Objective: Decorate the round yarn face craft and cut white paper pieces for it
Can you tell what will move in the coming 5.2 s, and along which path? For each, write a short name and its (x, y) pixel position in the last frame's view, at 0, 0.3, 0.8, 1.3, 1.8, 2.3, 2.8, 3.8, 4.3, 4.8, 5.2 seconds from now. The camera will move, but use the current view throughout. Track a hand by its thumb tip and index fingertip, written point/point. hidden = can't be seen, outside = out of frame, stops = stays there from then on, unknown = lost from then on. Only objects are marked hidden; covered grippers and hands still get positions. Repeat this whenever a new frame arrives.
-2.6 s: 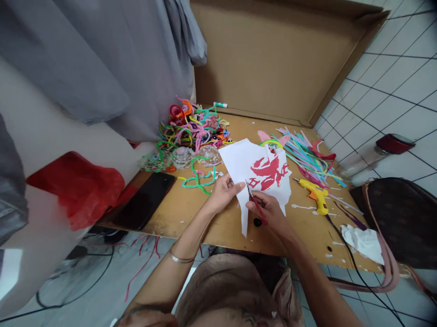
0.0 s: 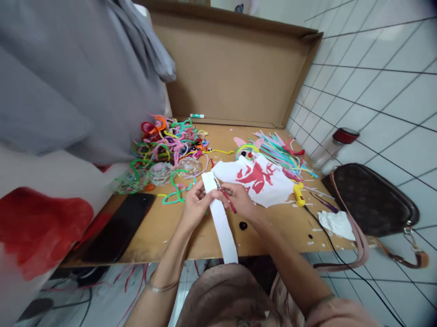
red-handled scissors: (225, 194) (233, 198) (256, 194) (273, 185) (293, 135) (258, 177) (251, 181) (259, 180) stops
white paper sheet with red print: (255, 179) (255, 182) (258, 185) (263, 165) (296, 122) (294, 146) stops
white paper strip: (221, 218) (224, 221) (229, 178) (214, 176) (231, 189) (220, 180) (228, 185) (221, 176) (217, 170) (220, 169) (230, 174)
left hand: (219, 191)/(215, 182) (215, 193)/(212, 188) (224, 156)/(221, 154) (200, 157)/(199, 156) (221, 166)/(221, 163) (206, 157)/(207, 159) (213, 159)/(213, 160) (236, 174)/(235, 173) (225, 168)/(227, 167) (224, 167)/(222, 160) (232, 174)/(236, 170)
right hand: (210, 194)/(223, 201) (213, 197)/(223, 204) (259, 201)/(257, 194) (272, 190)/(265, 182) (294, 131)/(293, 127) (259, 182)/(256, 171) (246, 176)/(241, 180) (244, 178)/(244, 183) (242, 181)/(247, 186) (247, 178)/(252, 179) (245, 183)/(241, 167)

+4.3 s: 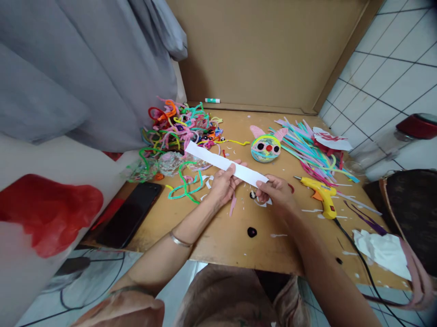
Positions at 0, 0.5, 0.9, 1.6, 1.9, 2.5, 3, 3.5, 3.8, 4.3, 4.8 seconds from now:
white paper strip: (227, 165) (230, 164) (240, 172) (246, 180) (251, 182) (252, 183) (251, 182) (251, 183) (254, 183) (252, 182) (248, 177)
left hand: (236, 163)/(239, 163) (235, 162)/(234, 154) (244, 172)/(249, 167) (244, 165)/(244, 168) (248, 170)/(254, 171) (246, 170)/(252, 170) (247, 171)/(253, 172) (247, 169)/(252, 174) (250, 172)/(255, 174) (247, 169)/(251, 175) (241, 164)/(244, 168)
right hand: (255, 182)/(260, 187) (261, 179)/(268, 180) (258, 184)/(255, 164) (250, 186)/(261, 201) (252, 183)/(261, 197) (253, 183)/(263, 197) (251, 181)/(262, 197) (246, 185)/(254, 172) (244, 185)/(250, 190) (243, 186)/(247, 196) (244, 185)/(245, 194)

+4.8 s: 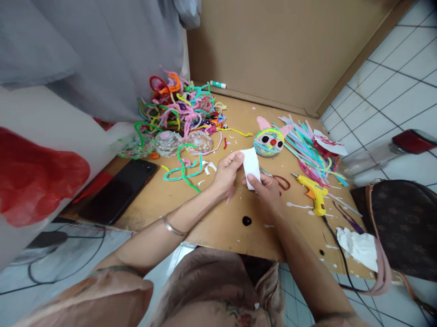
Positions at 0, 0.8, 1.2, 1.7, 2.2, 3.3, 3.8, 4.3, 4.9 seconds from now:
red-handled scissors: (276, 179) (276, 179) (276, 179) (276, 179) (276, 179) (276, 179) (276, 179) (276, 179) (267, 175)
white paper strip: (251, 167) (246, 166) (245, 165) (245, 165) (243, 162) (249, 161) (242, 160) (248, 156) (228, 141)
left hand: (249, 153)/(248, 158) (236, 152)/(236, 163) (235, 150)/(238, 160) (235, 150)/(236, 160) (234, 149)/(236, 155) (252, 159)/(251, 165) (240, 147)/(236, 151) (254, 169)/(251, 163) (236, 153)/(232, 142)
right hand: (246, 176)/(245, 185) (241, 181)/(244, 181) (244, 178)/(244, 183) (244, 178)/(243, 184) (242, 180)/(244, 185) (245, 177)/(248, 184) (241, 180)/(244, 184) (246, 176)/(248, 180) (274, 183)/(270, 179)

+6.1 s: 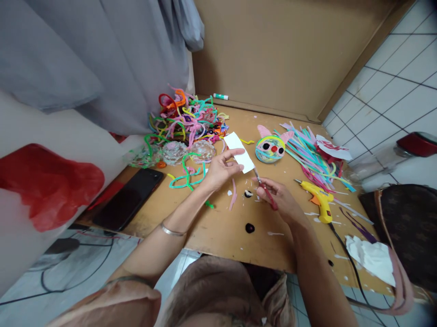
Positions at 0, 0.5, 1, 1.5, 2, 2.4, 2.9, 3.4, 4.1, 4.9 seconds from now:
red-handled scissors: (265, 190) (263, 191) (260, 197) stops
white paper strip: (239, 152) (247, 159) (249, 169) (248, 175) (260, 182) stops
left hand: (244, 169)/(244, 153) (252, 178)/(252, 162) (248, 162)/(239, 152) (247, 161)/(240, 162) (261, 180)/(256, 179) (262, 179)/(258, 180) (260, 179)/(258, 181) (261, 179)/(258, 180) (263, 179)/(256, 180) (259, 175)/(253, 178)
right hand: (254, 188)/(252, 182) (267, 181)/(263, 171) (262, 187)/(254, 190) (256, 196)/(247, 199) (262, 183)/(259, 183) (263, 181)/(259, 183) (262, 181)/(258, 181) (262, 181)/(258, 181) (262, 181)/(258, 182) (255, 183)/(256, 187)

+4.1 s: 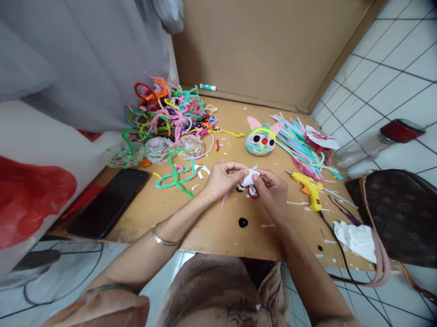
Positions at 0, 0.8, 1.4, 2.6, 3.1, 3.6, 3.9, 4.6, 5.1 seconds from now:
red-handled scissors: (252, 192) (252, 192) (252, 192) (252, 192) (252, 192) (254, 183) (255, 183) (256, 182) (263, 171)
white paper strip: (251, 176) (249, 175) (248, 172) (253, 171) (244, 162) (230, 148) stops
left hand: (254, 172)/(248, 174) (250, 169)/(244, 172) (245, 166)/(241, 169) (250, 175)/(249, 171) (241, 166)/(243, 160) (233, 156)/(229, 146) stops
right hand: (253, 175)/(249, 175) (246, 177)/(247, 181) (244, 178)/(245, 180) (248, 177)/(250, 179) (254, 174)/(255, 177) (258, 186)/(256, 182) (259, 187)/(255, 183) (261, 186)/(262, 181) (258, 178)/(260, 165)

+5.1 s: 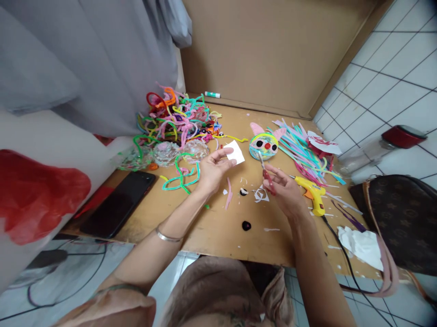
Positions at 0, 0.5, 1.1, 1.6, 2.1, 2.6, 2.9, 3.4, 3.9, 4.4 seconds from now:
red-handled scissors: (266, 175) (261, 183) (258, 188) stops
white paper strip: (235, 153) (235, 154) (244, 161) (244, 161) (244, 161) (246, 163) (247, 164) (247, 164) (249, 166) (251, 169)
left hand: (237, 162)/(232, 152) (238, 164)/(234, 149) (245, 171)/(243, 156) (244, 171)/(243, 156) (245, 171)/(243, 155) (248, 174)/(247, 158) (249, 175)/(248, 159) (250, 176)/(249, 159) (252, 178)/(252, 161) (252, 179)/(255, 164)
right hand: (261, 182)/(263, 169) (248, 187)/(251, 177) (246, 186)/(246, 182) (246, 186)/(247, 184) (246, 187)/(248, 185) (245, 185)/(246, 181) (246, 185)/(245, 182) (246, 185)/(247, 184) (247, 184)/(246, 183) (248, 184)/(252, 179)

